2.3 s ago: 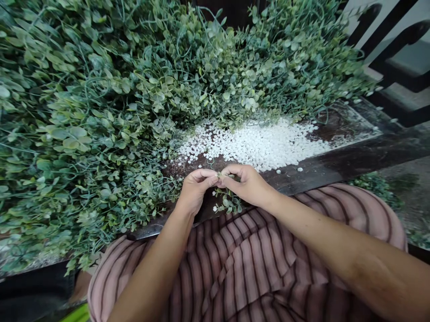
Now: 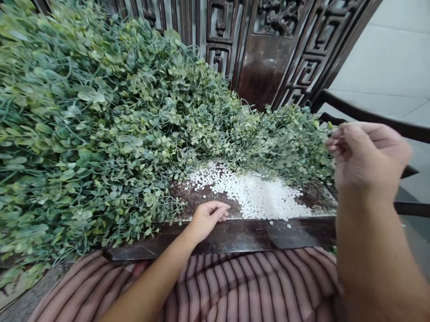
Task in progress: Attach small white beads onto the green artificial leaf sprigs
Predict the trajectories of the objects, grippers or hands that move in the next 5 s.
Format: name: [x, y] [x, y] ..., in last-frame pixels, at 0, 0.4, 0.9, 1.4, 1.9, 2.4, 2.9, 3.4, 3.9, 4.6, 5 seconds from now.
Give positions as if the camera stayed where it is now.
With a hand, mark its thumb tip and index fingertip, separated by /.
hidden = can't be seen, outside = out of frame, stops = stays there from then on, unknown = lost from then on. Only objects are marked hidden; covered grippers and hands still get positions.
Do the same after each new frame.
green artificial leaf sprig: [322, 131] [246, 196] [253, 180] [265, 178] [234, 209] [222, 206] [236, 216] [255, 230] [248, 234] [241, 236] [241, 235]
small green artificial leaf sprig: hidden [228, 208] [217, 203] hidden hidden hidden hidden hidden hidden hidden hidden
left hand: [231, 209]/[230, 209] [230, 216]/[222, 194] [218, 199]/[214, 201] [173, 175]/[185, 175] [224, 213]/[225, 209] [219, 208]/[220, 215] [206, 200]/[209, 194] [187, 192]/[191, 190] [202, 193]/[203, 190] [220, 206]/[219, 202] [218, 205]/[220, 204]
right hand: [343, 129]/[343, 132] [268, 189]/[267, 189] [275, 172]/[274, 173] [293, 168]/[294, 172] [245, 195]/[243, 197] [227, 201]/[226, 198] [244, 191]/[250, 191] [231, 196]/[233, 203] [224, 202]/[230, 209] [220, 208]/[223, 215] [220, 209]/[223, 216]

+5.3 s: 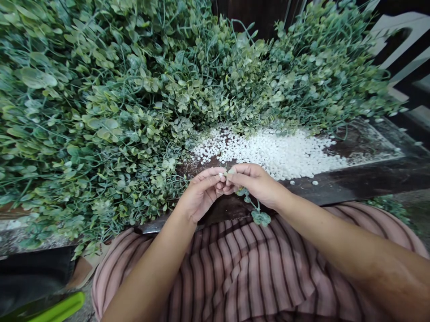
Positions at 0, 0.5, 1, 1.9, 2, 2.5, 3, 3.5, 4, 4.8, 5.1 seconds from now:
green artificial leaf sprig: [251, 202] [251, 203] [252, 204] [249, 204] [249, 204] [250, 206] [256, 178] [257, 190] [248, 190] [238, 187] [239, 184]
left hand: [223, 177]/[225, 174] [224, 178]/[223, 177] [227, 181]/[225, 180] [228, 178]/[227, 174] [229, 178]/[227, 175] [233, 180]/[229, 178] [244, 183]/[246, 184] [247, 183]/[243, 183] [242, 181]/[238, 185] [210, 167]/[214, 160] [201, 163]/[204, 161]
right hand: [222, 180]/[228, 185] [227, 178]/[230, 184] [225, 182]/[231, 187] [227, 179]/[235, 184] [226, 180]/[234, 186] [224, 181]/[235, 190] [257, 140]/[260, 153] [251, 164]/[263, 180] [249, 158]/[256, 172] [239, 167]/[241, 169] [236, 168]/[239, 174]

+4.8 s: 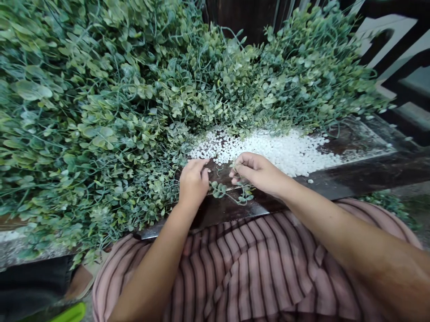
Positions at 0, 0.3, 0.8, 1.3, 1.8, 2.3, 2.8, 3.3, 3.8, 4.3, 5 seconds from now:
green artificial leaf sprig: [234, 189] [235, 186] [231, 191] [232, 203] [232, 203] [233, 205] [233, 206] [233, 209] [238, 190] [243, 168] [245, 182]
left hand: [206, 170]/[211, 163] [197, 167]/[200, 164] [222, 170]/[219, 170] [223, 173]/[222, 171] [224, 174]/[221, 173] [225, 175]/[222, 173] [224, 174]/[222, 172] [227, 176]/[224, 175] [224, 175]/[226, 172] [230, 179]/[225, 177] [230, 183]/[228, 175]
right hand: [234, 169]/[237, 171] [232, 171]/[235, 176] [225, 175]/[229, 183] [225, 176]/[227, 183] [227, 177]/[231, 182] [227, 178]/[233, 182] [227, 178]/[233, 183] [228, 179]/[232, 185] [236, 161]/[239, 166] [248, 149]/[252, 153] [235, 165]/[236, 171]

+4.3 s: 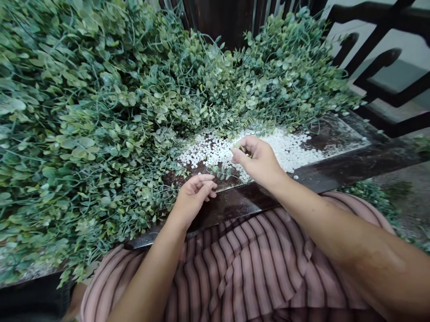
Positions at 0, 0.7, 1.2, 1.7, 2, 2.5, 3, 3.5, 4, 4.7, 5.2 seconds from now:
green artificial leaf sprig: [230, 169] [231, 183] [216, 173] [224, 168] [222, 172] [216, 176] stops
small white bead: hidden hidden hidden hidden [199, 173] [210, 177] [207, 176] [209, 176] [210, 176] [213, 177] [208, 173]
left hand: [217, 181]/[213, 179] [218, 185]/[216, 176] [205, 174]/[205, 168] [192, 168]/[196, 168] [201, 169]/[200, 170] [213, 179]/[211, 173] [209, 177]/[209, 175] [210, 179]/[210, 175] [212, 178]/[210, 174] [214, 178]/[211, 175] [210, 175]/[207, 172]
right hand: [233, 150]/[237, 154] [219, 167]/[222, 173] [213, 178]/[214, 181] [213, 171]/[220, 179] [215, 176]/[223, 185] [213, 180]/[214, 190] [215, 182]/[215, 191] [217, 182]/[217, 192] [217, 182]/[218, 193] [216, 179]/[219, 190] [214, 179]/[216, 190]

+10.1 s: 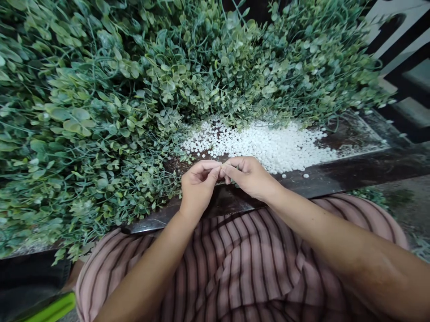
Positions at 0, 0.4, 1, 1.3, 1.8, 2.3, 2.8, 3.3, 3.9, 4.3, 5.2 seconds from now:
green artificial leaf sprig: [228, 170] [226, 167] [223, 167] [224, 169] [223, 179] [222, 185] [303, 162] hidden hidden hidden hidden
green artificial leaf sprig: hidden hidden hidden hidden hidden hidden hidden hidden [290, 97] [241, 154] [238, 159]
left hand: [223, 167]/[220, 166] [220, 166]/[219, 164] [221, 165]/[219, 165] [225, 168]/[220, 168] [223, 178]/[218, 175] [225, 187]/[217, 184] [224, 167]/[221, 169] [232, 172]/[227, 173] [232, 173]/[232, 174] [233, 165]/[231, 157] [224, 174]/[232, 172]
right hand: [221, 168]/[222, 179] [222, 167]/[222, 179] [224, 171]/[223, 181] [224, 172]/[225, 183] [227, 180]/[232, 192] [226, 187]/[230, 198] [293, 142]/[290, 158] [337, 137]/[330, 134] [280, 113]/[282, 112] [245, 150]/[254, 151] [243, 144]/[249, 149]

